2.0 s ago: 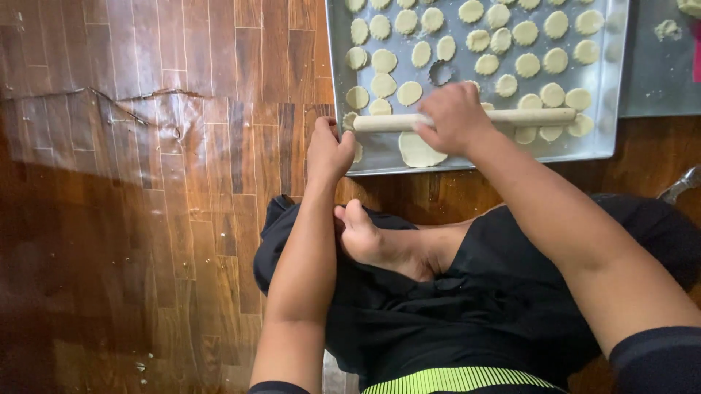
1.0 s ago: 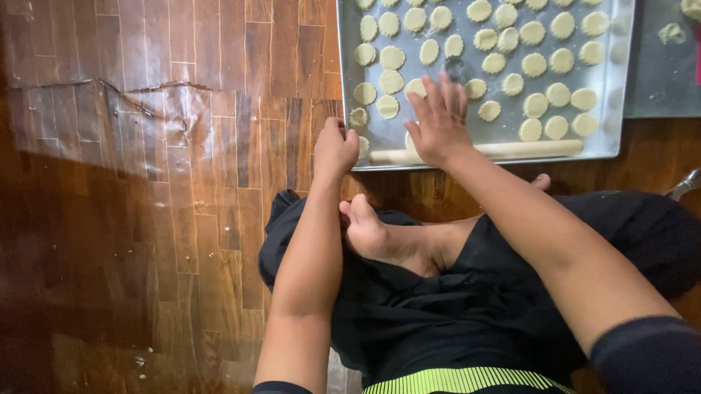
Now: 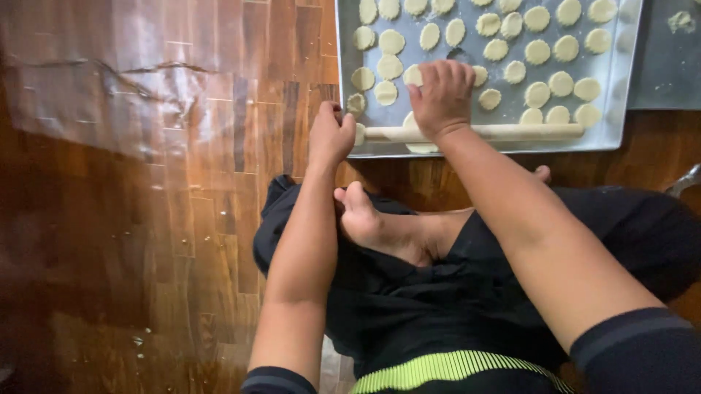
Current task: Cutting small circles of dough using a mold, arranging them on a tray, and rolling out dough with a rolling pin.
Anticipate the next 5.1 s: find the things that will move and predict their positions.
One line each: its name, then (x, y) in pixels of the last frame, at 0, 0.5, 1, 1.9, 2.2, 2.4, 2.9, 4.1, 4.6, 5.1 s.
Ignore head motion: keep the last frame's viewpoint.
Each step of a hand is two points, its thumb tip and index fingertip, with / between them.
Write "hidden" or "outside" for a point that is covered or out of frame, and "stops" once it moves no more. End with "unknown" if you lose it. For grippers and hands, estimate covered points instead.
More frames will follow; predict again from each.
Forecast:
wooden rolling pin: (473, 132) (471, 128) (468, 116) (461, 78) (464, 81) (466, 94) (467, 145) (466, 151) (468, 118) (469, 154)
left hand: (348, 118)/(341, 112) (354, 120)/(339, 106) (353, 116)/(338, 105) (354, 112)/(334, 103) (354, 107)/(335, 103) (349, 109)/(336, 106) (354, 120)/(340, 116) (361, 131)/(342, 124) (356, 129)/(341, 122) (346, 125)/(343, 125)
right hand: (413, 85)/(421, 70) (391, 103)/(415, 64) (392, 76)/(409, 47) (384, 81)/(402, 39) (402, 37)/(421, 4) (402, 59)/(420, 17) (400, 154)/(424, 104) (395, 183)/(431, 133) (396, 125)/(423, 76) (406, 196)/(428, 147)

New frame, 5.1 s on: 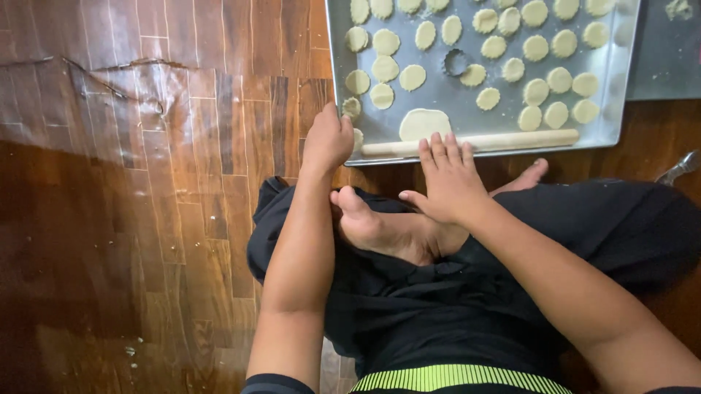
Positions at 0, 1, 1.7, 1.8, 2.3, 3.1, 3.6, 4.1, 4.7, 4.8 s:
wooden rolling pin: (470, 143) (457, 169) (488, 146) (509, 130) (581, 179) (565, 167) (542, 155) (532, 153) (525, 140) (526, 142)
left hand: (343, 118)/(339, 117) (336, 119)/(333, 107) (339, 118)/(336, 114) (339, 118)/(336, 114) (396, 150)/(398, 125) (402, 164)/(403, 158) (393, 173)/(409, 154) (390, 182)/(425, 145) (393, 182)/(429, 142) (392, 182)/(427, 136)
right hand: (407, 189)/(427, 138) (421, 164)/(410, 142) (459, 139)/(450, 123) (469, 126)/(459, 107) (470, 145)/(457, 134) (436, 156)/(445, 154) (435, 188)/(437, 151) (423, 193)/(435, 132) stops

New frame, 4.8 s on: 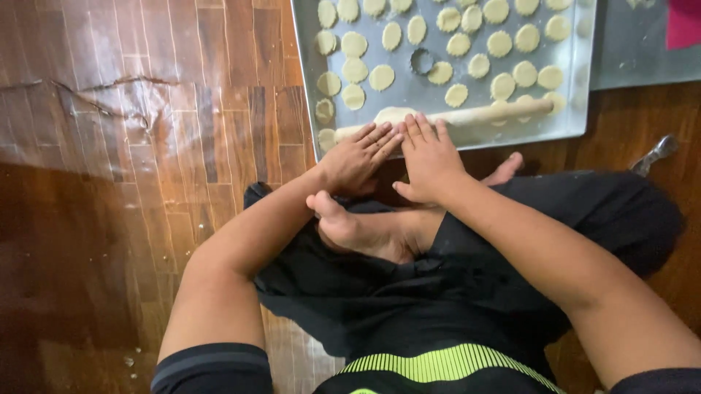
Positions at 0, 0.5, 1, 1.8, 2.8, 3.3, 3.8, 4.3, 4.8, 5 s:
wooden rolling pin: (444, 120) (444, 112) (446, 103) (453, 79) outside stops
round fluted metal dough cutter: (422, 61) (422, 61) (422, 61) (422, 61) (422, 61) (408, 113) (405, 131) (414, 125) (419, 121) (423, 119)
left hand: (370, 178)/(399, 130) (370, 179)/(395, 125) (372, 177)/(396, 119) (332, 107)/(306, 68) (323, 136)/(317, 121) (284, 126)/(272, 118) (409, 97)/(402, 82) (396, 124)/(387, 109) (395, 120)/(390, 114) (390, 115)/(391, 108)
right hand: (396, 185)/(406, 124) (397, 181)/(406, 118) (398, 176)/(406, 113) (438, 77)/(434, 74) (424, 107)/(439, 79) (419, 141)/(429, 116) (431, 166)/(438, 145) (440, 158)/(443, 129) (440, 159)/(445, 129) (438, 150)/(445, 122)

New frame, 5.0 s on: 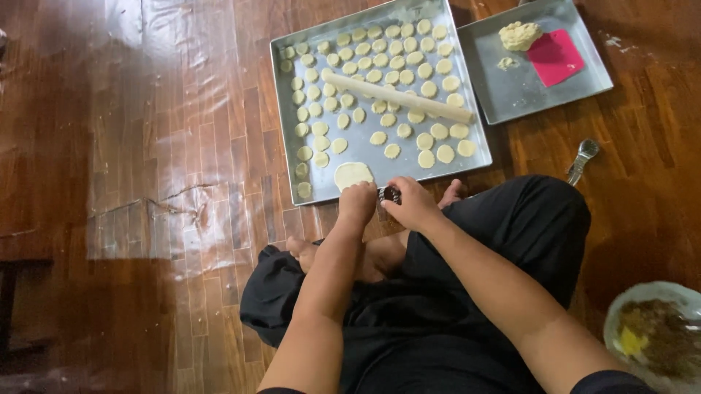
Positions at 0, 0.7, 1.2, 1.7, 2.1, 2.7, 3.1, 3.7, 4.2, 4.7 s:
round fluted metal dough cutter: (391, 195) (370, 165) (362, 172) (363, 173) (362, 173) (362, 173) (367, 168) (355, 175) (356, 174) (348, 175)
left hand: (367, 197)/(367, 192) (408, 245)/(401, 223) (409, 248)/(406, 225) stops
right hand: (385, 204)/(389, 186) (365, 175)/(365, 153) (356, 183)/(352, 156) (357, 181)/(359, 163) (363, 175)/(360, 158) (363, 178)/(360, 164) (362, 174)/(363, 156) (369, 171)/(362, 153) (354, 184)/(351, 168) (348, 185)/(347, 168)

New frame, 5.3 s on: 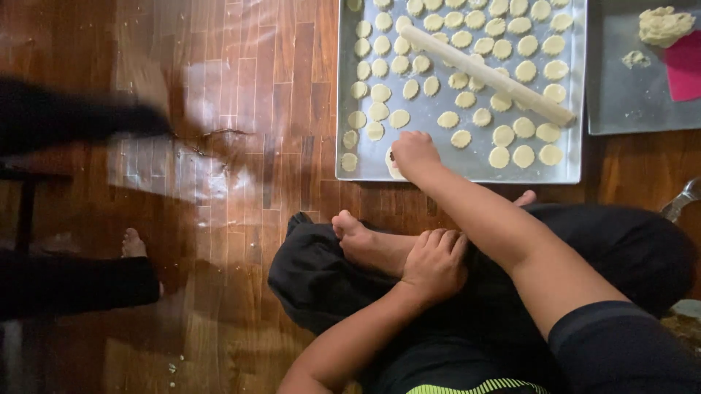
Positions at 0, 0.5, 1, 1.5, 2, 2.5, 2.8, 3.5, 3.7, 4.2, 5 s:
round fluted metal dough cutter: (396, 155) (398, 153) (407, 142) stops
left hand: (462, 264)/(465, 236) (463, 259)/(462, 235) (407, 146)/(396, 135) (406, 149)/(396, 139) (405, 148)/(397, 140) (402, 144)/(400, 141) (406, 143)/(398, 139) (402, 147)/(401, 142) (403, 145)/(403, 142) (403, 146)/(402, 139) (407, 151)/(401, 140)
right hand: (395, 165)/(401, 156) (434, 166)/(439, 147) (443, 237)/(452, 231) (438, 231)/(445, 228) stops

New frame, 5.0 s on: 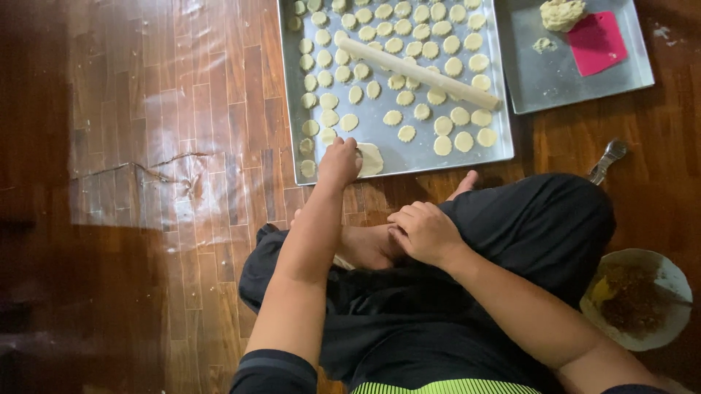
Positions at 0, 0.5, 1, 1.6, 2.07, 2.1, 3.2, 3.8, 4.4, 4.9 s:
round fluted metal dough cutter: (355, 156) (354, 156) (354, 158) (361, 164) hidden hidden (361, 168) (366, 149) (373, 174) (371, 172)
left hand: (357, 161)/(350, 152) (359, 164)/(342, 162) (360, 165)/(344, 168) (363, 167)/(356, 159) (362, 166)/(363, 166) (362, 166)/(363, 166) (308, 173)/(309, 177) stops
right hand: (390, 231)/(393, 222) (390, 230)/(395, 223) (389, 233)/(392, 224) (386, 236)/(392, 227) (386, 238)/(392, 230) (385, 238)/(392, 230) (358, 178)/(363, 162) (361, 167)/(362, 146) (371, 182)/(373, 166) (372, 174)/(371, 165)

